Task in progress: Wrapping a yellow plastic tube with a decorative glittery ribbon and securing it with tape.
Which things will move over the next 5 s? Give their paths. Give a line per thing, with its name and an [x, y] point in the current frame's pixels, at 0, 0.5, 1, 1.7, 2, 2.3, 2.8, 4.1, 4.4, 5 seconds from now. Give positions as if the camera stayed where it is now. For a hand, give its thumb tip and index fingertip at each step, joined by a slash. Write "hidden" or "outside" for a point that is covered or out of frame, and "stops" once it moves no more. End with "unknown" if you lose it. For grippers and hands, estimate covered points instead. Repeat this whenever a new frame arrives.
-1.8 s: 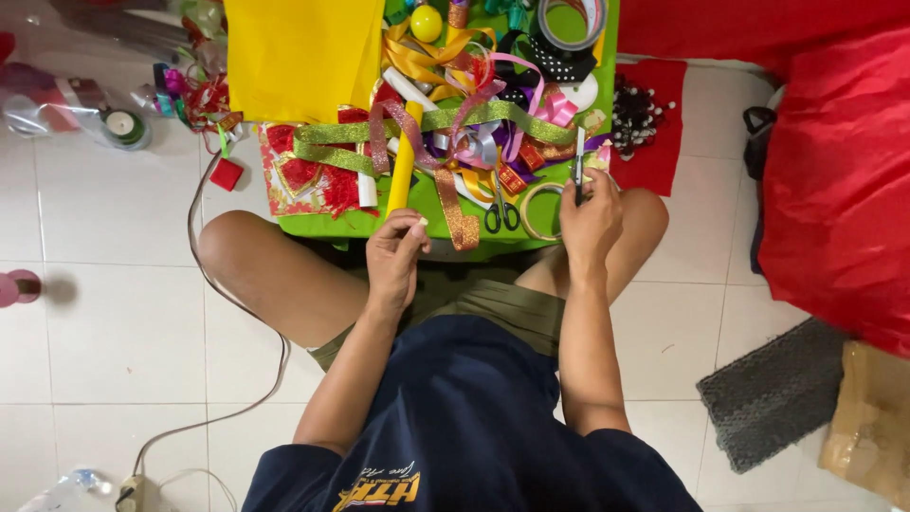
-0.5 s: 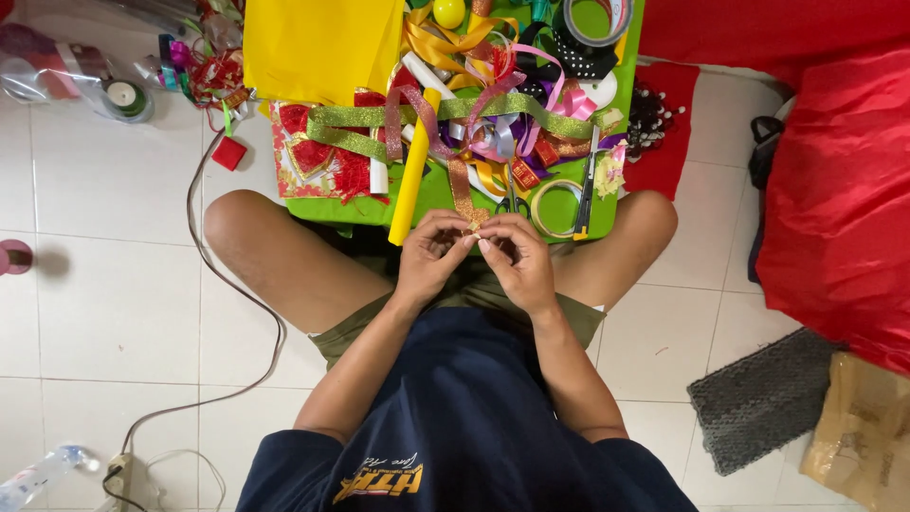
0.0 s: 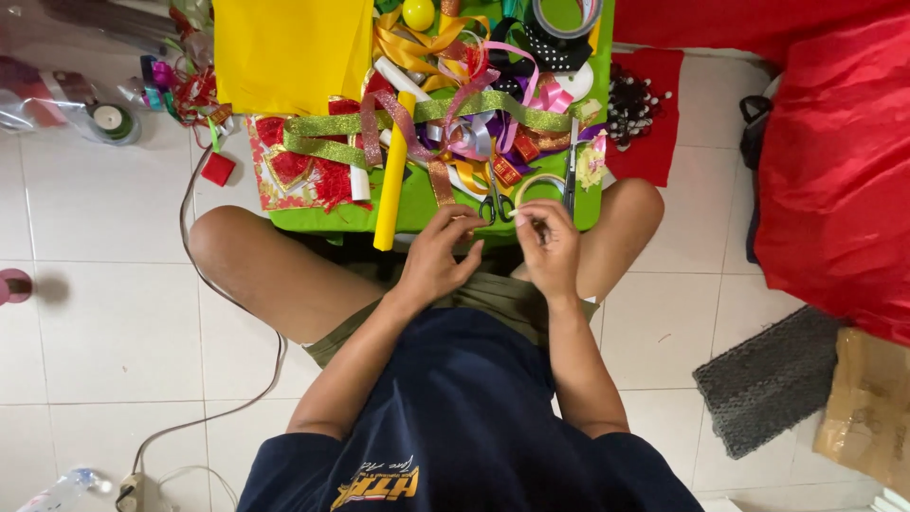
orange glitter ribbon: [444, 196] [444, 196] [444, 196] [444, 196] [444, 196] [444, 196] [444, 196] [392, 210] [415, 212] [429, 233]
small piece of tape: [513, 213] [571, 217] [544, 223] [540, 223] [540, 223] [541, 223] [542, 222] [508, 226] [504, 225] [478, 224]
left hand: [483, 243]/[486, 225] [508, 229]/[516, 212] [510, 250]/[508, 219] [508, 243]/[509, 226] [511, 241]/[512, 222] [514, 244]/[513, 215] [470, 253]/[478, 240] [393, 233]/[356, 208] [432, 229]/[400, 202] [467, 245]/[461, 228]
right hand: [521, 215]/[517, 211] [577, 219]/[578, 215] [552, 226]/[534, 209] [549, 225]/[535, 209] [550, 224]/[534, 210] [549, 225]/[534, 209] [548, 219]/[533, 200] [518, 225]/[501, 217] [502, 227]/[502, 215] [479, 226]/[494, 228]

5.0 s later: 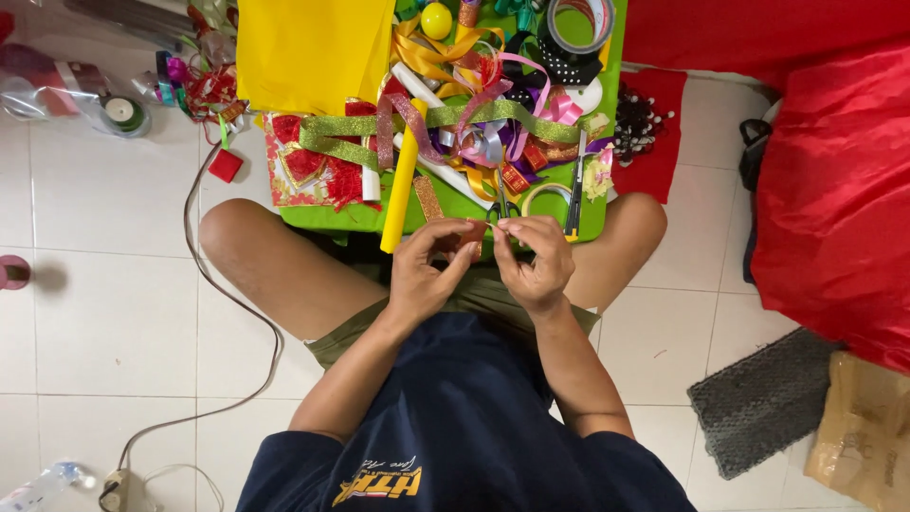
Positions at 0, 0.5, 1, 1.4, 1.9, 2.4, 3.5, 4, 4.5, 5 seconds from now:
orange glitter ribbon: [442, 230] [442, 235] [441, 237] [442, 237] [442, 238] [442, 238] [456, 239] [455, 241] [469, 251] [470, 250]
right hand: [492, 225]/[508, 227] [485, 232]/[492, 240] [486, 232]/[486, 242] [487, 237]/[484, 239] [484, 235]/[477, 235] [505, 232]/[515, 227] [488, 227]/[487, 218] [490, 225]/[492, 221] [492, 228]/[494, 228] [497, 233]/[498, 231]

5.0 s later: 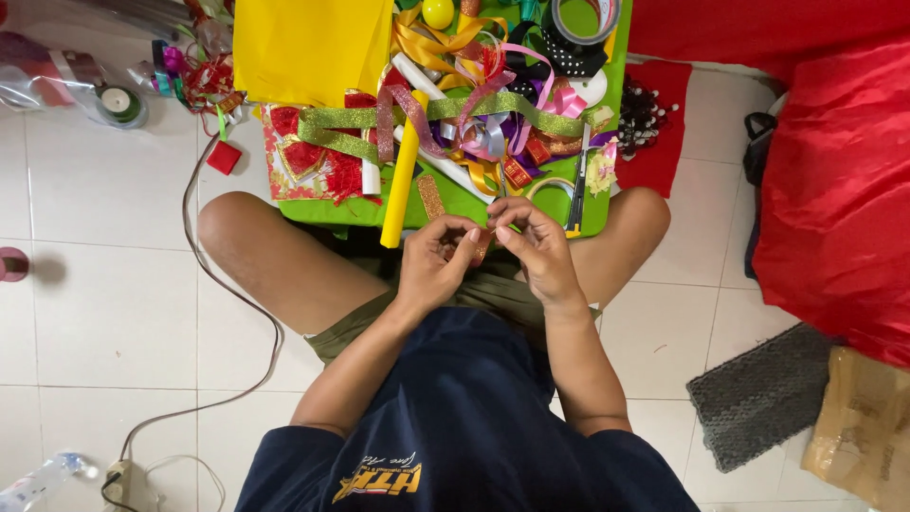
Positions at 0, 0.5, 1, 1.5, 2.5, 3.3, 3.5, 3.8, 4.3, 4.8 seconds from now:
orange glitter ribbon: [472, 245] [469, 245] [469, 245] [472, 245] [472, 246] [472, 247] [473, 246] [463, 228] [479, 231] [501, 210]
left hand: [477, 234]/[481, 232] [478, 235]/[481, 233] [481, 237]/[484, 233] [480, 232]/[483, 228] [478, 232]/[481, 229] [482, 232]/[486, 227] [478, 229]/[482, 224] [470, 221]/[475, 215] [415, 188]/[392, 158] [415, 191]/[397, 155]
right hand: [499, 227]/[501, 225] [494, 229]/[495, 225] [492, 228]/[493, 224] [496, 222]/[498, 213] [492, 225]/[493, 219] [487, 222]/[491, 213] [491, 221]/[495, 204] [469, 236]/[473, 222] [525, 215]/[527, 207] [553, 191]/[553, 182]

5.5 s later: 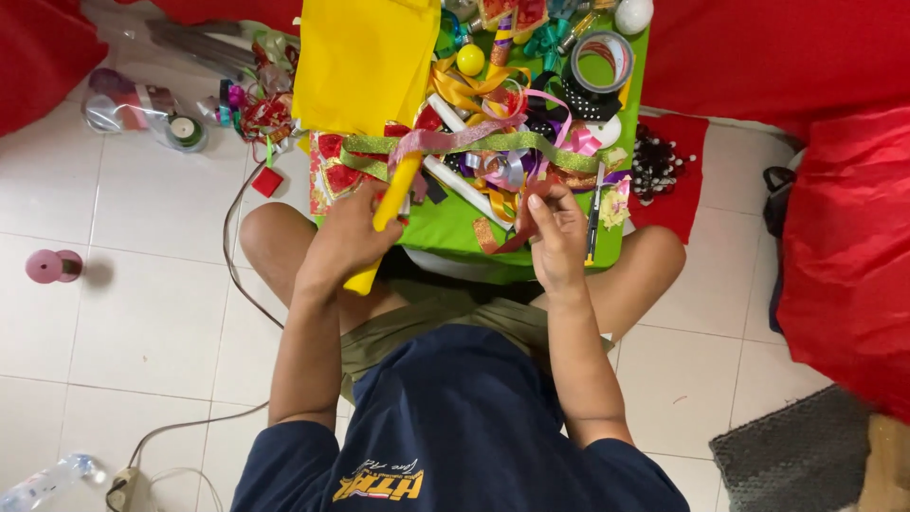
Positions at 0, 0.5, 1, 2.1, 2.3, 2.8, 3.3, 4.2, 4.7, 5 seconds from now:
yellow plastic tube: [385, 219] [423, 228] [465, 238] stops
left hand: [396, 222]/[388, 187] [417, 240]/[424, 196] [464, 256]/[467, 214] [463, 252]/[476, 222] [466, 252]/[473, 217] [471, 254]/[473, 218] [469, 257]/[475, 220] [486, 232]/[484, 198] [484, 230]/[495, 197] [483, 230]/[497, 199]
right hand: [534, 200]/[534, 193] [524, 206]/[524, 199] [498, 202]/[507, 195] [517, 201]/[522, 204] [518, 202]/[520, 203] [498, 203]/[509, 205] [496, 204]/[504, 169] stops

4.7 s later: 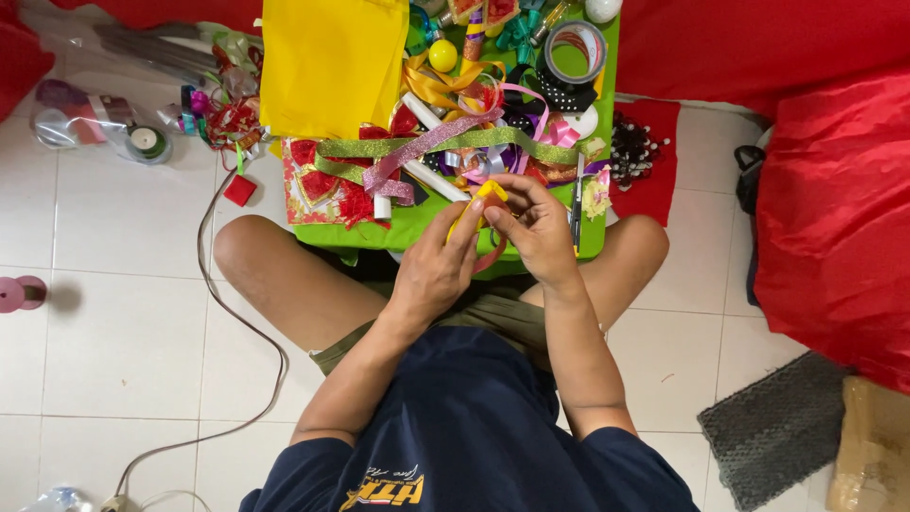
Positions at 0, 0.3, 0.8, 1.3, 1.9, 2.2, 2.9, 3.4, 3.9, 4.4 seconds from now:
orange glitter ribbon: [496, 240] [496, 241] [497, 241] [496, 240] [493, 237] [489, 236] [507, 233] [497, 204] [492, 205] [487, 204]
left hand: [472, 234]/[482, 201] [472, 234]/[484, 202] [472, 232]/[487, 200] [472, 230]/[486, 196] [472, 233]/[472, 189] [465, 230]/[469, 190] [469, 250]/[466, 214] [465, 251]/[459, 215] [465, 265]/[458, 227] [466, 265]/[472, 234]
right hand: [486, 211]/[492, 173] [486, 210]/[492, 174] [487, 213]/[490, 176] [487, 214]/[491, 177] [482, 216]/[487, 182] [476, 215]/[482, 182] [499, 209]/[504, 176] [497, 205]/[503, 193] [497, 205]/[500, 205] [493, 203]/[496, 204]

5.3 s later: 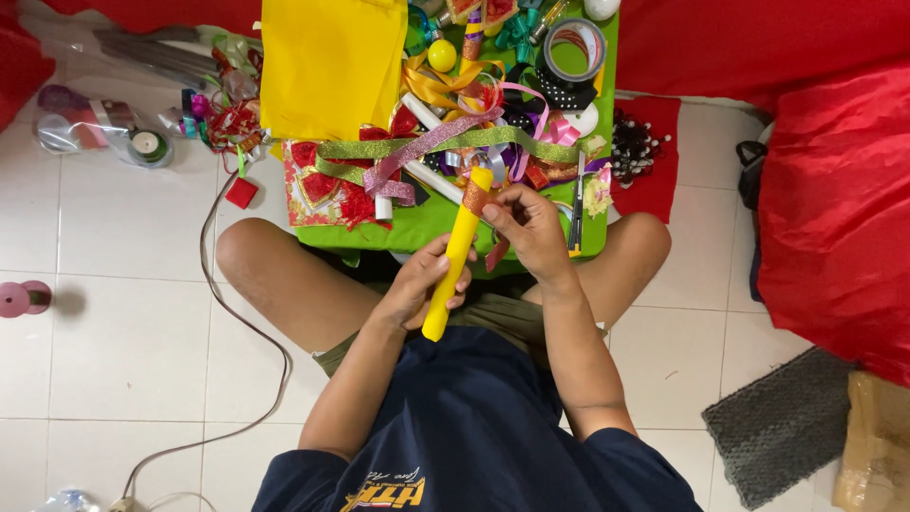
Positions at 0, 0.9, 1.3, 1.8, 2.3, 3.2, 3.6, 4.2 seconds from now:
yellow plastic tube: [456, 255] [463, 243] [462, 242] [461, 243] [466, 257] [476, 257] [472, 253] [478, 273]
orange glitter ribbon: [482, 203] [482, 203] [482, 204] [483, 203] [480, 207] [449, 227] [448, 232] [455, 244]
left hand: [448, 258]/[471, 235] [454, 252]/[473, 234] [454, 249]/[473, 231] [453, 251]/[475, 234] [455, 261]/[490, 253] [446, 226]/[436, 206] [437, 225]/[431, 208] [434, 240]/[441, 219]
right hand: [486, 207]/[491, 209] [484, 208]/[489, 209] [481, 212]/[486, 213] [487, 208]/[490, 209] [489, 216]/[495, 215] [461, 240]/[463, 233] [469, 232]/[473, 225] [470, 237]/[476, 229]

